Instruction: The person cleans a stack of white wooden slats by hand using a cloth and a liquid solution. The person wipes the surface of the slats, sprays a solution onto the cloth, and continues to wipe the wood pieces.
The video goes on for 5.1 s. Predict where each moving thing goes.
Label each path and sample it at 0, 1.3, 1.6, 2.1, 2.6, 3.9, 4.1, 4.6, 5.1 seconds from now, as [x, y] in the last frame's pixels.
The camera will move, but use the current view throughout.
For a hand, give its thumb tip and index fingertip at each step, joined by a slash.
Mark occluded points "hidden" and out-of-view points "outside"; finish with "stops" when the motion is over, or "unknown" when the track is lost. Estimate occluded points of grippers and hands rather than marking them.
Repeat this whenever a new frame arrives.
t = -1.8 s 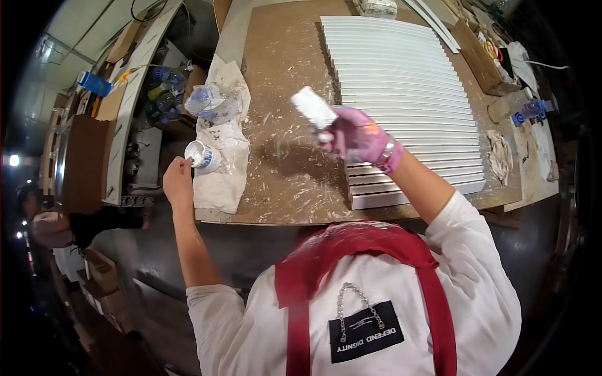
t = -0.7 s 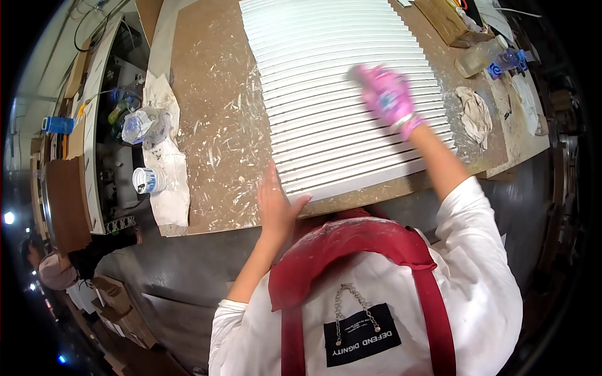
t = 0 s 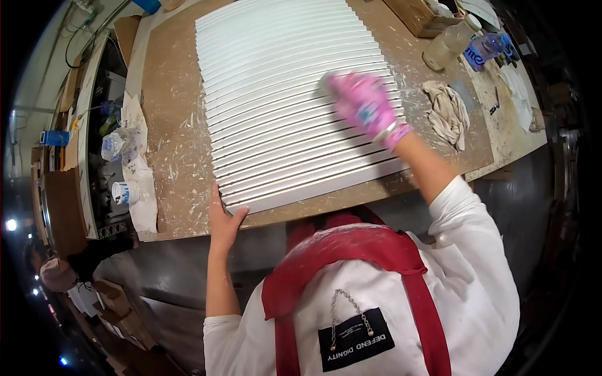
grey-white sanding sponge block: [328, 86] [380, 89] [296, 127] [278, 163] [256, 188] [319, 177] [442, 145] [309, 147] [244, 190]
left hand: [245, 209]/[216, 184] [247, 208]/[218, 185] [250, 207]/[219, 182] [250, 206]/[221, 181] [248, 206]/[219, 181] [244, 205]/[215, 183] [247, 204]/[219, 179] [255, 202]/[224, 179] [256, 206]/[230, 182]
right hand: [338, 92]/[341, 82] [388, 103]/[389, 81] [305, 142]/[298, 127] [303, 159]/[299, 149] [277, 188]/[263, 183] [338, 186]/[331, 171] [444, 152]/[451, 140] [327, 163]/[314, 145] [264, 198]/[245, 186]

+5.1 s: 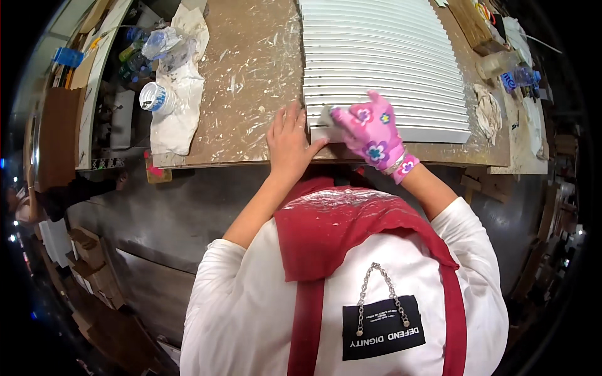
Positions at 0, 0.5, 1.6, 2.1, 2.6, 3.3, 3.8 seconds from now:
grey-white sanding sponge block: [330, 116] [312, 106] [290, 74] [330, 26] [351, 36] [334, 15] [293, 24]
left hand: [323, 142]/[301, 110] [325, 140]/[305, 110] [322, 143]/[301, 114] [322, 147]/[297, 121] [264, 34]/[254, 20] [280, 12]/[267, 2] [272, 13]/[261, 5]
right hand: [347, 130]/[336, 111] [334, 111]/[319, 99] [309, 72]/[307, 57] [337, 38]/[338, 30] [365, 49]/[361, 34] [346, 25]/[338, 9] [306, 36]/[301, 30]

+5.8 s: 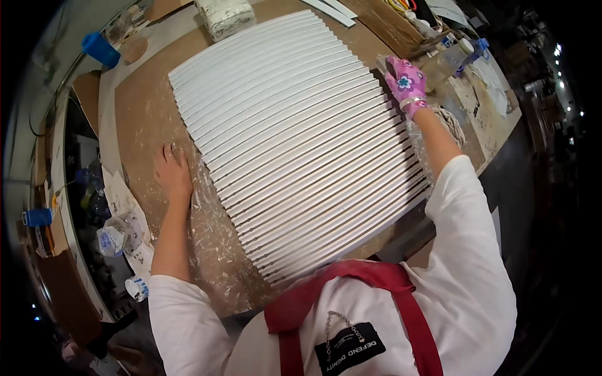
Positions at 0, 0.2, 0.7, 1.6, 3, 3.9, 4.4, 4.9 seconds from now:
grey-white sanding sponge block: [385, 67] [379, 74] [227, 114] [375, 63] [199, 101] [341, 44] [172, 122] [216, 83]
left hand: [180, 151]/[168, 144] [176, 153]/[163, 147] [177, 136]/[162, 132] [170, 139]/[157, 134] [176, 138]/[162, 132] [172, 141]/[160, 135] [173, 143]/[160, 136] [170, 146]/[158, 139]
right hand: [386, 71]/[389, 60] [379, 81]/[379, 69] [238, 124]/[230, 122] [374, 70]/[373, 58] [208, 102]/[205, 105] [350, 55]/[350, 43] [194, 112]/[189, 110] [231, 82]/[230, 84]

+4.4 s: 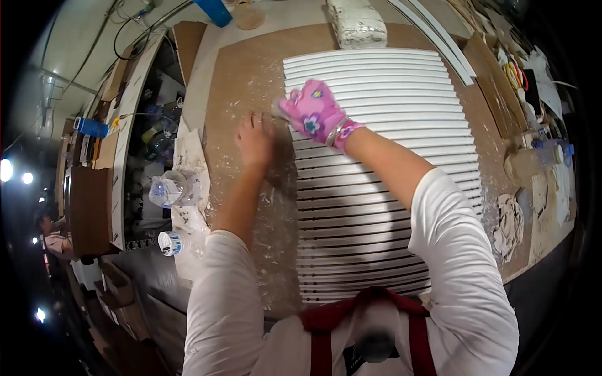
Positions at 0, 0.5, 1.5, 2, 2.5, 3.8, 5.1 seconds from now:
grey-white sanding sponge block: [280, 109] [338, 91] [324, 59] [466, 72] [293, 64] [312, 52] [437, 49]
right hand: [306, 109]/[302, 105] [353, 97]/[350, 97] [317, 73]/[309, 69] [460, 72]/[463, 67] [314, 69]/[311, 68] [331, 55]/[328, 48] [445, 60]/[445, 49]

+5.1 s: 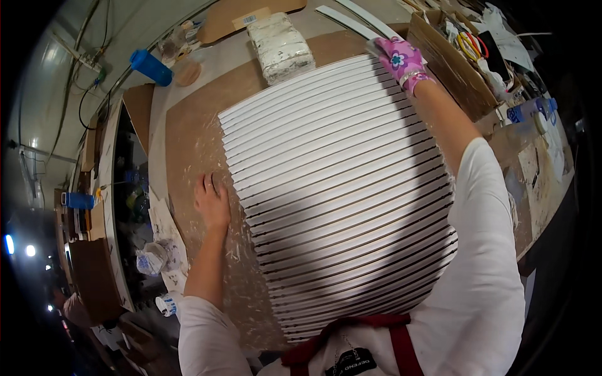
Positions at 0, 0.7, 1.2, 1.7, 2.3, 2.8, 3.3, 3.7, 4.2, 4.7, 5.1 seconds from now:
grey-white sanding sponge block: [374, 48] [263, 100] [338, 71] [388, 41] [332, 77] [417, 60] [314, 122] [279, 110] [265, 94] [224, 131] [307, 109]
left hand: [221, 185]/[209, 174] [222, 184]/[211, 174] [225, 183]/[212, 172] [221, 184]/[211, 173] [255, 110]/[243, 100] [257, 110]/[246, 97] [294, 126]/[315, 107] [280, 118]/[274, 104] [261, 101]/[251, 98] [213, 128]/[218, 128] [302, 121]/[291, 110]
right hand: [386, 57]/[382, 45] [267, 108]/[263, 104] [350, 77]/[339, 69] [391, 45]/[390, 39] [338, 89]/[336, 79] [417, 63]/[418, 51] [336, 120]/[309, 131] [405, 64]/[412, 57] [388, 77]/[397, 65] [394, 75]/[398, 63] [382, 93]/[387, 70]

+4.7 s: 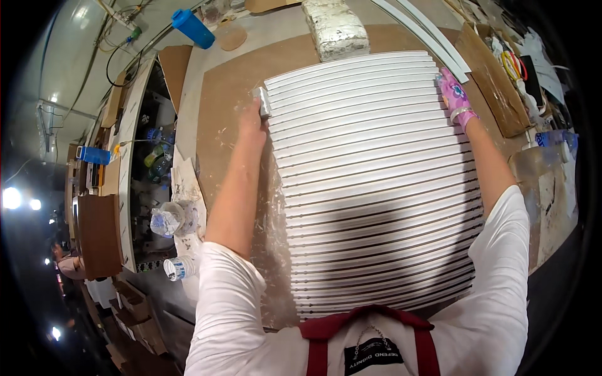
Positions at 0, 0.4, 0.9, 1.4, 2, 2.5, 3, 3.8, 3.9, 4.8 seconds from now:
grey-white sanding sponge block: [263, 102] [354, 93] [353, 90] [319, 110] [250, 145] [250, 143] [267, 148] [326, 164] [325, 176] [401, 86]
left hand: [254, 97]/[257, 98] [348, 104]/[338, 91] [343, 97]/[332, 85] [318, 119]/[305, 110] [265, 143]/[252, 136] [270, 146]/[256, 139] [277, 156]/[264, 150] [308, 156]/[327, 141] [307, 164]/[323, 148] [238, 180]/[234, 169]
right hand: [437, 78]/[441, 67] [425, 92]/[431, 72] [422, 91]/[429, 71] [422, 90]/[430, 70] [425, 91]/[432, 72] [423, 92]/[431, 73] [422, 90]/[430, 71] [345, 156]/[324, 170] [343, 170]/[317, 177] [404, 90]/[409, 90]

